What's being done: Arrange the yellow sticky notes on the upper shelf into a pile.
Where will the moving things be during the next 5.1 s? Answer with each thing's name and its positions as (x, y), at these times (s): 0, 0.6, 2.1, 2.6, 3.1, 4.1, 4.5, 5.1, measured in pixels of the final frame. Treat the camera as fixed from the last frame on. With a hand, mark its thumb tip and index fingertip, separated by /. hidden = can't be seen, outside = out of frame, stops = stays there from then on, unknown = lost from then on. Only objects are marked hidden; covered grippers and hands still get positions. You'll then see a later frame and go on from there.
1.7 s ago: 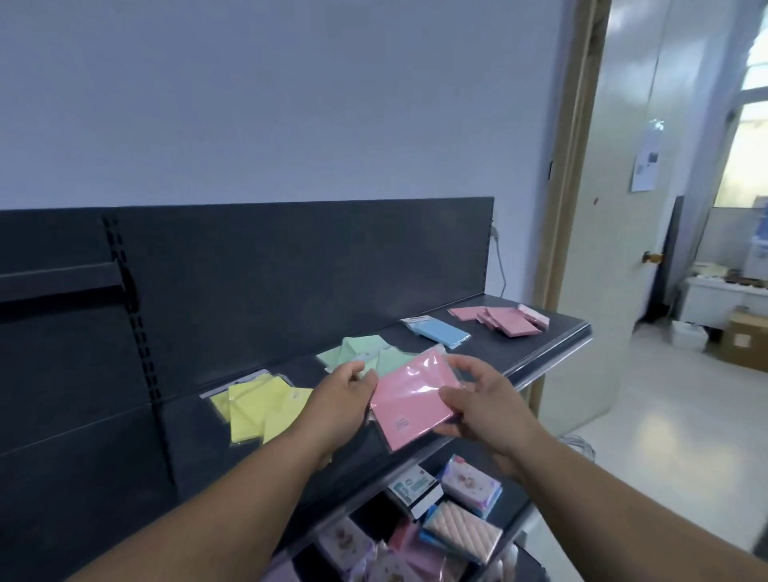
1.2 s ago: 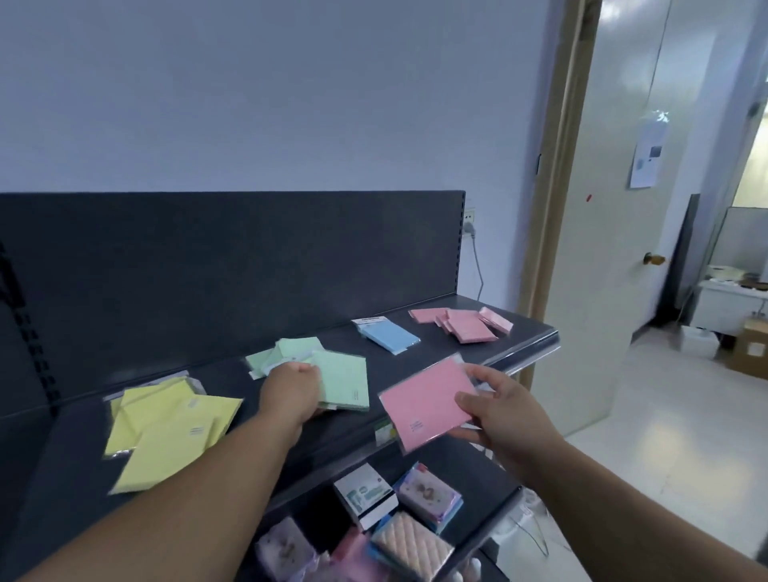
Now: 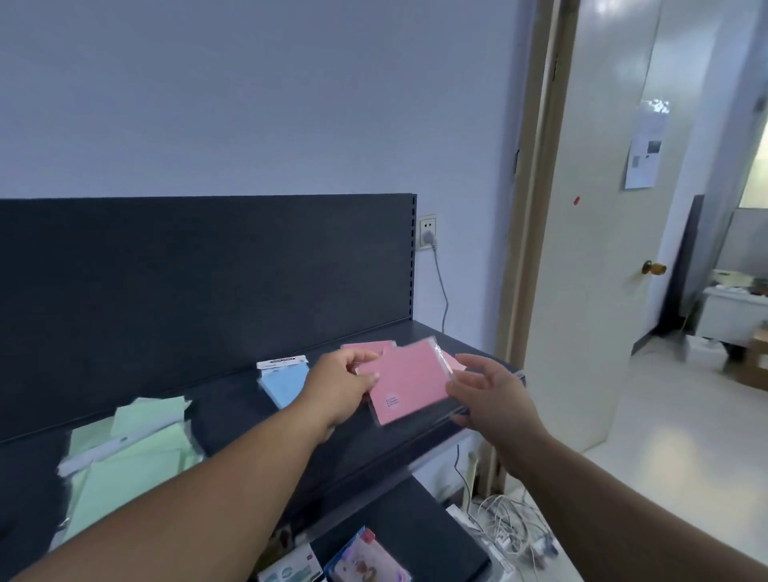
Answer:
large pink sticky note pack: (408, 380) (430, 393) hidden hidden hidden hidden hidden hidden
left hand: (374, 375)/(377, 357) (416, 379)/(403, 366) unknown
right hand: (447, 385)/(450, 356) (432, 349)/(432, 326) unknown

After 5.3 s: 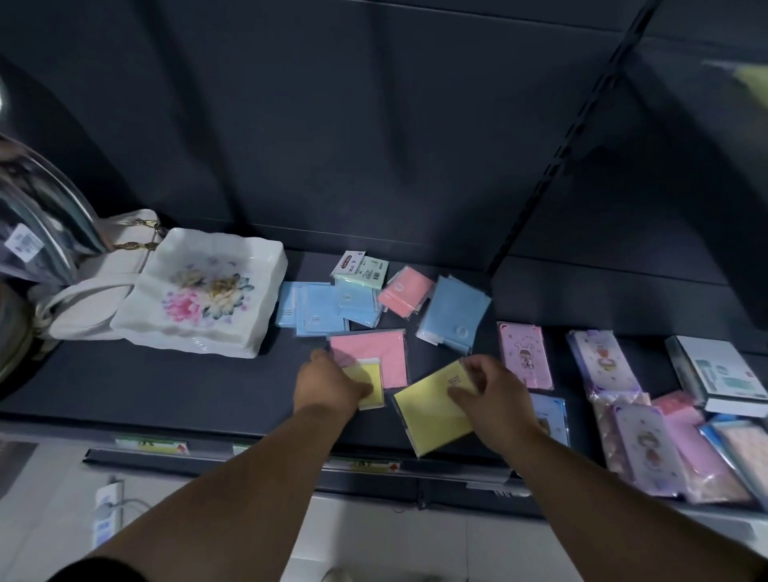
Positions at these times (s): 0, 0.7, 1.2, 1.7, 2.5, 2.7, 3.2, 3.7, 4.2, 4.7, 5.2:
small yellow sticky note pack: (365, 384) (313, 253) hidden hidden hidden hidden outside outside stops
large yellow sticky note pack: (437, 407) (439, 295) outside outside outside stops
large pink sticky note pack: (372, 354) (338, 204) hidden hidden hidden hidden outside hidden outside outside outside
left hand: (368, 386)/(336, 361) (316, 259)/(303, 252) unknown
right hand: (449, 385)/(457, 365) (506, 294)/(469, 259) unknown

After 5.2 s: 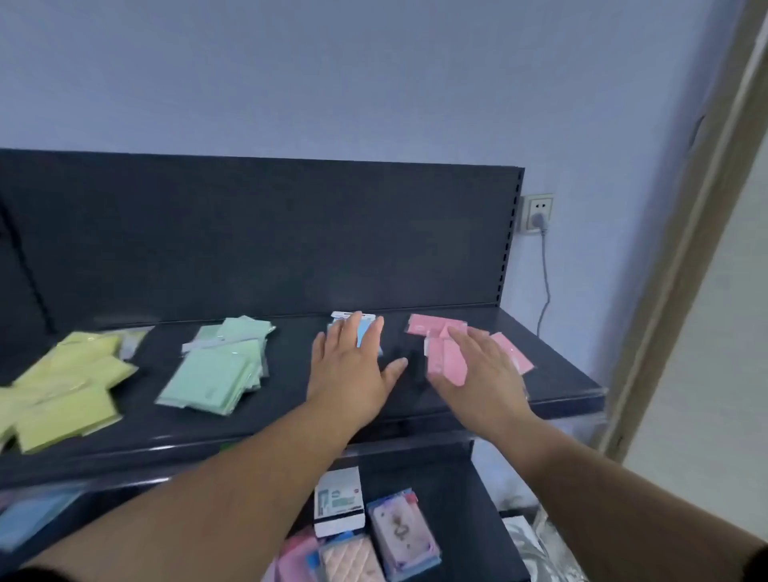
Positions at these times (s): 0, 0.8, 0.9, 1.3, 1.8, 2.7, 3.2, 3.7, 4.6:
large blue sticky note pack: (30, 513) (30, 513) (30, 513) (30, 513) (30, 513) (30, 513) (37, 515) (25, 519) (50, 531)
left hand: (402, 352)/(377, 309) outside outside outside outside outside outside outside outside
right hand: (431, 366)/(451, 322) outside outside outside outside outside/(3, 508) outside/(28, 493) outside/(25, 477) outside/(31, 492)

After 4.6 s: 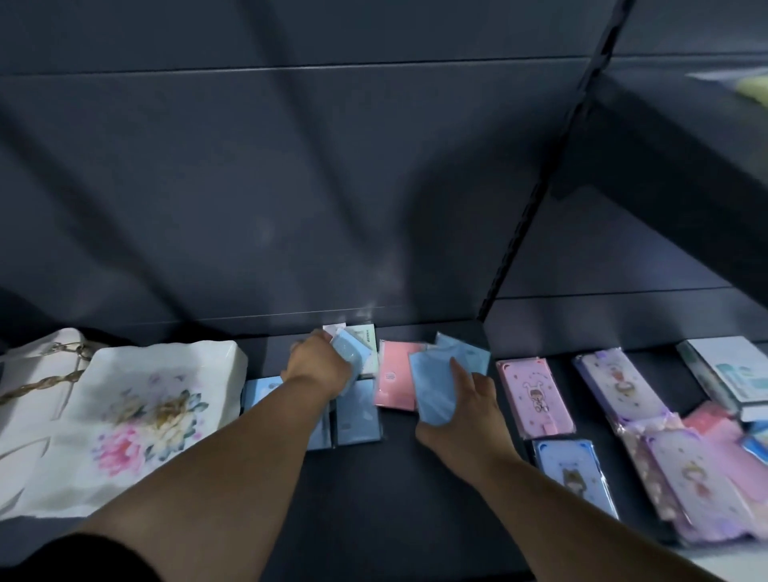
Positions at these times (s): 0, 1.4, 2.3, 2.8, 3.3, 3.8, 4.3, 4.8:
small blue sticky note pack: (349, 354) hidden hidden hidden outside outside outside outside
large blue sticky note pack: (437, 383) outside hidden outside outside stops

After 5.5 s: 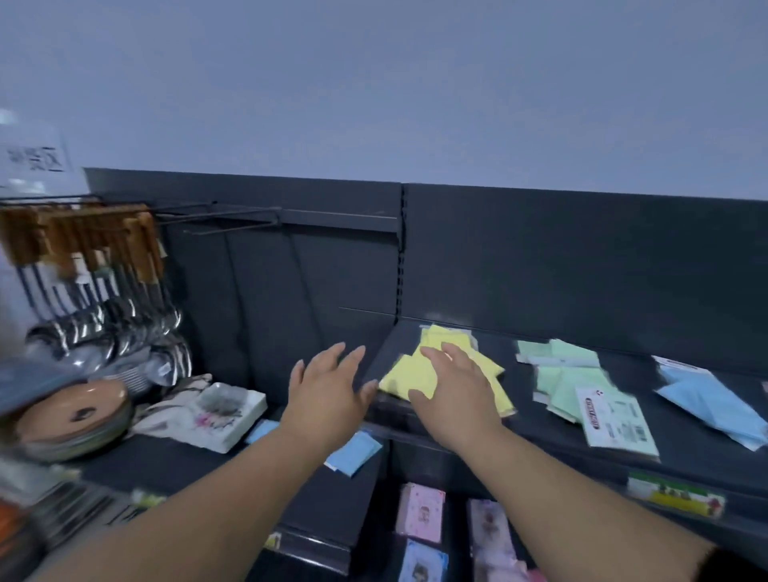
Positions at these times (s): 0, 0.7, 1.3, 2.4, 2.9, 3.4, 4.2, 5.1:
small blue sticky note pack: (295, 446) (295, 446) (295, 446) (295, 446) (310, 425) (336, 438) (292, 413) (289, 376)
small pink sticky note pack: (326, 437) (326, 437) (326, 437) (326, 437) (326, 437) (336, 424) (302, 397) (301, 353)
large blue sticky note pack: (353, 452) (353, 452) (353, 452) (353, 452) (346, 444) (357, 455) (330, 427) (335, 399)
left hand: (371, 374)/(358, 337) (159, 447)/(144, 411) (234, 429)/(222, 405) (275, 438)/(276, 410) (315, 427)/(304, 398) (335, 442)/(332, 418) (301, 423)/(292, 386) (289, 399)/(286, 335)
right hand: (410, 385)/(422, 342) (221, 443)/(242, 395) (283, 439)/(298, 409) (320, 447)/(349, 435) (327, 459)/(352, 431) (337, 469)/(361, 437) (313, 449)/(340, 409) (301, 426)/(366, 379)

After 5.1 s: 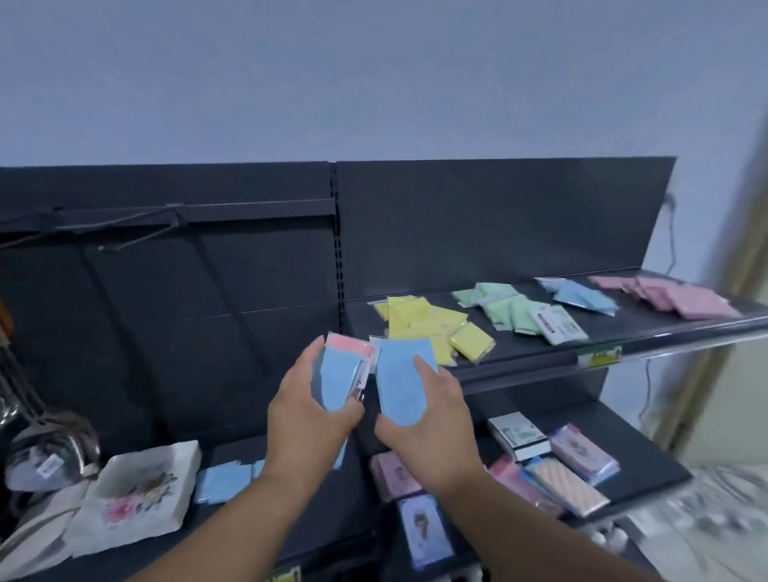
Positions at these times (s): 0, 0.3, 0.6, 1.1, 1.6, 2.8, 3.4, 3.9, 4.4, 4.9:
small blue sticky note pack: (338, 378) (514, 358) (683, 355) (703, 302) (623, 247) (717, 264) (702, 275) (691, 299) (694, 306) hidden
small pink sticky note pack: (352, 348) (523, 332) (682, 331) (693, 285) (614, 239) (692, 296) (685, 284) (710, 290) (710, 290) hidden
large blue sticky note pack: (404, 378) (575, 370) (760, 373) (753, 328) (631, 278) (625, 294) (625, 294) (625, 294) (625, 294) hidden
left hand: (355, 398)/(327, 335) (527, 384)/(495, 315) (696, 380)/(653, 311) (705, 321)/(667, 265) (623, 263)/(594, 225) (702, 280)/(673, 250) (684, 294)/(654, 262) (671, 309)/(643, 273) (599, 330)/(553, 297) (426, 521)/(341, 494)
right hand: (380, 417)/(415, 351) (561, 404)/(589, 342) (753, 410)/outside (749, 356)/(761, 309) (630, 296)/(633, 265) (714, 311)/(694, 282) (693, 274)/(676, 274) (663, 301)/(639, 287) (605, 326)/(581, 293) (460, 497)/(425, 431)

